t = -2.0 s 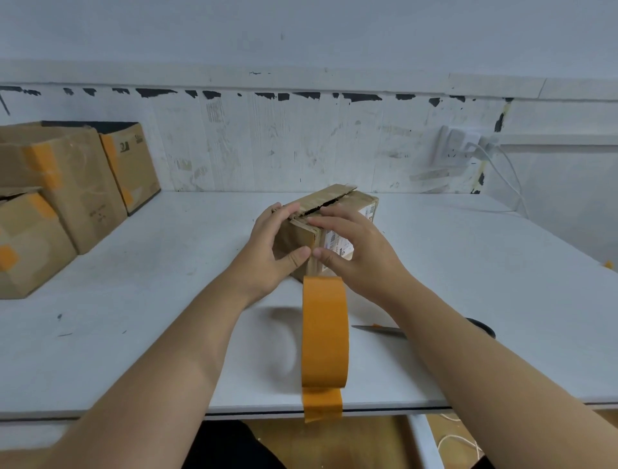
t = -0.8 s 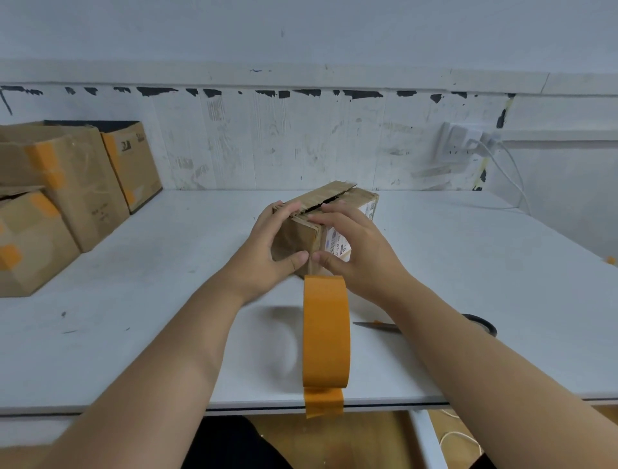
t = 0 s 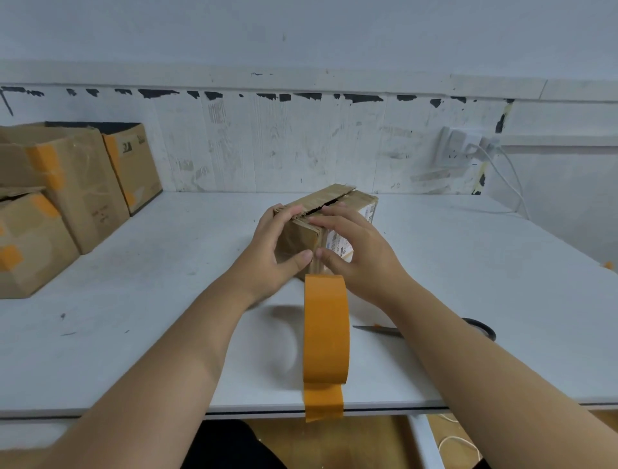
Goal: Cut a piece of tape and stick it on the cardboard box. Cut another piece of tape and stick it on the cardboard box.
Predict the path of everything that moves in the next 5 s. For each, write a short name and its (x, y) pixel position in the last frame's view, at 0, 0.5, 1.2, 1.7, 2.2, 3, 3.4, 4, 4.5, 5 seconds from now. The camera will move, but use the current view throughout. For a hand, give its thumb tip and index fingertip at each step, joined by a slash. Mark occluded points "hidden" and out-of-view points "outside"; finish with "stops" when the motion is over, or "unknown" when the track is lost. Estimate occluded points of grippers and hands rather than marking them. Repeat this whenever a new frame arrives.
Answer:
roll of orange tape: (326, 329) (326, 329) (326, 329) (326, 329) (326, 329) (321, 332) (332, 329) (329, 326) (318, 320) (302, 321)
left hand: (311, 251)/(306, 208) (311, 236)/(303, 208) (311, 233)/(303, 209) (295, 219)/(302, 201) (288, 374)/(281, 343) (318, 413)/(330, 424) (339, 444)/outside outside outside (305, 432)/(310, 463)
right hand: (318, 247)/(312, 217) (323, 231)/(311, 217) (320, 232)/(311, 217) (327, 231)/(323, 203) (357, 276)/(323, 244) (327, 294)/(313, 272) (332, 296)/(318, 272) (349, 295)/(320, 270) (338, 285)/(309, 264) (311, 286)/(287, 264)

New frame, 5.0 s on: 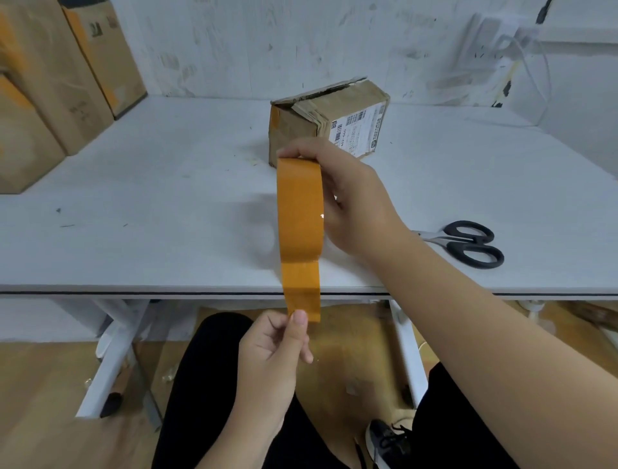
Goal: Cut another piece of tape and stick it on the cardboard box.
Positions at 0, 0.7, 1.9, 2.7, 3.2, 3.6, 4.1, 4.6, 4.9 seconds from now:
black-handled scissors: (444, 240) (444, 240) (454, 240) (476, 315) (434, 336) (427, 334) (401, 322) (377, 312) (378, 313)
left hand: (302, 313)/(307, 337) (301, 302)/(311, 321) (304, 313)/(309, 329) (308, 315)/(315, 329) (318, 315)/(315, 326) (316, 317)/(316, 329) (318, 317)/(317, 325) (316, 319)/(318, 324) (310, 321)/(309, 328)
right hand: (311, 181)/(286, 155) (334, 196)/(312, 138) (475, 235)/(464, 229) (515, 334)/(490, 314) (470, 364)/(451, 328) (462, 365)/(455, 336) (425, 344)/(422, 320) (390, 325)/(397, 303) (390, 319)/(403, 305)

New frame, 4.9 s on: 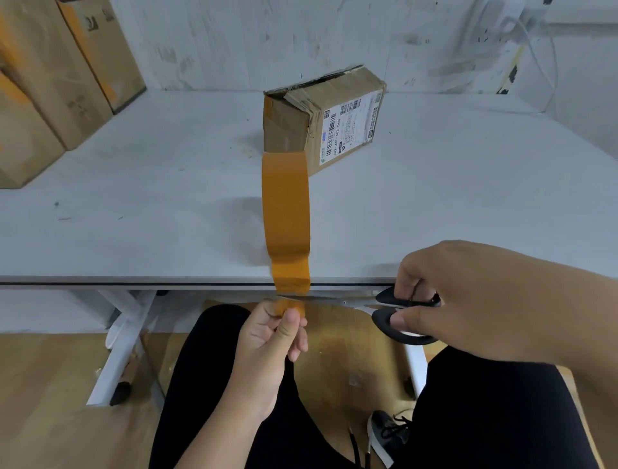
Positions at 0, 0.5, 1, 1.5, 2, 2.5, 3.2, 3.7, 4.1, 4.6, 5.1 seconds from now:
black-handled scissors: (367, 304) (421, 281) (407, 242) (400, 236) (390, 227) stops
small piece of orange tape: (290, 308) (287, 326) (254, 257) (322, 251) (298, 162) (320, 119) (308, 127) stops
left hand: (301, 312)/(302, 319) (287, 340)/(297, 345) (242, 274)/(257, 309) (322, 309)/(329, 305) (257, 285)/(291, 209) (287, 62)/(297, 78) (305, 117)/(307, 111) (303, 122)/(303, 125) (302, 123)/(304, 121) (302, 120)/(305, 112) (303, 122)/(301, 114)
right hand: (379, 310)/(393, 296) (466, 302)/(432, 255) (437, 243)/(425, 223) (329, 265)/(316, 236) (317, 138)/(321, 156) (326, 103)/(326, 114) (315, 122)/(314, 121) (314, 125)/(318, 127) stops

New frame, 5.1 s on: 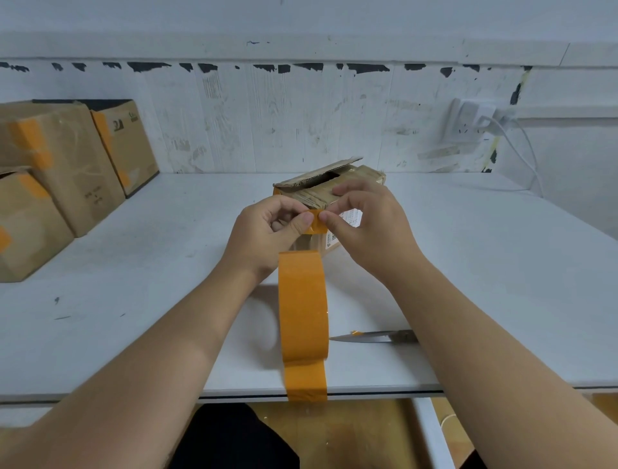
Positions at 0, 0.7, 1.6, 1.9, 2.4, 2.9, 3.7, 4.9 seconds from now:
left hand: (311, 213)/(310, 208) (310, 211)/(310, 195) (308, 222)/(308, 194) (308, 224)/(307, 193) (302, 223)/(307, 195) (310, 207)/(318, 183) (308, 212)/(316, 191) (307, 230)/(314, 192)
right hand: (322, 213)/(325, 216) (320, 211)/(331, 207) (319, 221)/(329, 208) (316, 228)/(327, 208) (321, 221)/(329, 198) (325, 207)/(326, 200) (321, 211)/(323, 205) (313, 231)/(322, 204)

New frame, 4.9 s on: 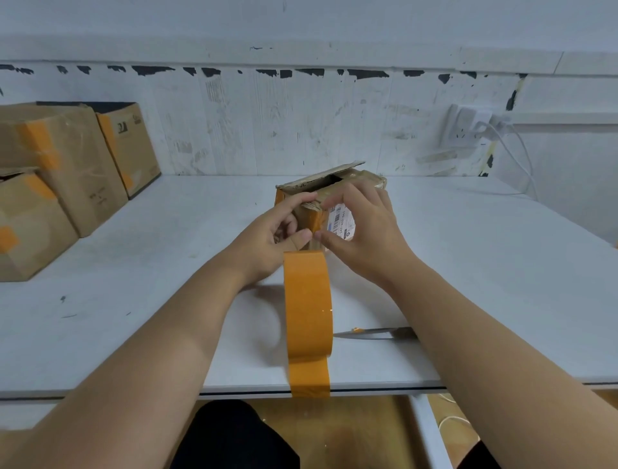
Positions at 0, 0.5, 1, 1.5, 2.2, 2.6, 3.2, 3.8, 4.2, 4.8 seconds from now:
small cardboard box with shipping label: (330, 207) (330, 207) (330, 207) (330, 207) (329, 208) (331, 208) (322, 211) (303, 216) (298, 216) (316, 213)
small piece of orange tape: (316, 221) (316, 219) (315, 221) (314, 222) (314, 223) (314, 222) (244, 200) (244, 200) (244, 200) hidden
left hand: (309, 232)/(316, 194) (308, 224)/(316, 195) (308, 210)/(319, 195) (306, 227)/(315, 193) (308, 227)/(316, 192) (312, 222)/(319, 194) (293, 212)/(297, 184) (243, 202)/(247, 177) (310, 222)/(317, 201) (309, 215)/(317, 200)
right hand: (315, 233)/(324, 206) (319, 224)/(324, 208) (327, 210)/(325, 207) (324, 231)/(323, 208) (319, 232)/(323, 208) (324, 217)/(324, 208) (357, 198)/(338, 181) (360, 219)/(340, 198) (338, 222)/(324, 207) (331, 224)/(320, 200)

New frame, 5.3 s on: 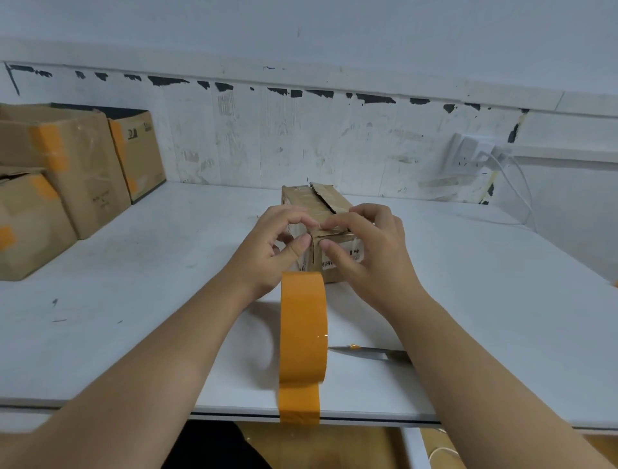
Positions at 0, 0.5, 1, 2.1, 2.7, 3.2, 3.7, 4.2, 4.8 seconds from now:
left hand: (309, 235)/(321, 226) (313, 237)/(321, 233) (312, 235)/(324, 234) (312, 256)/(323, 234) (319, 264)/(325, 232) (315, 261)/(320, 230) (313, 259)/(321, 228) (313, 258)/(317, 227) (314, 254)/(321, 221)
right hand: (323, 244)/(323, 225) (321, 241)/(322, 230) (319, 241)/(321, 231) (319, 255)/(322, 230) stops

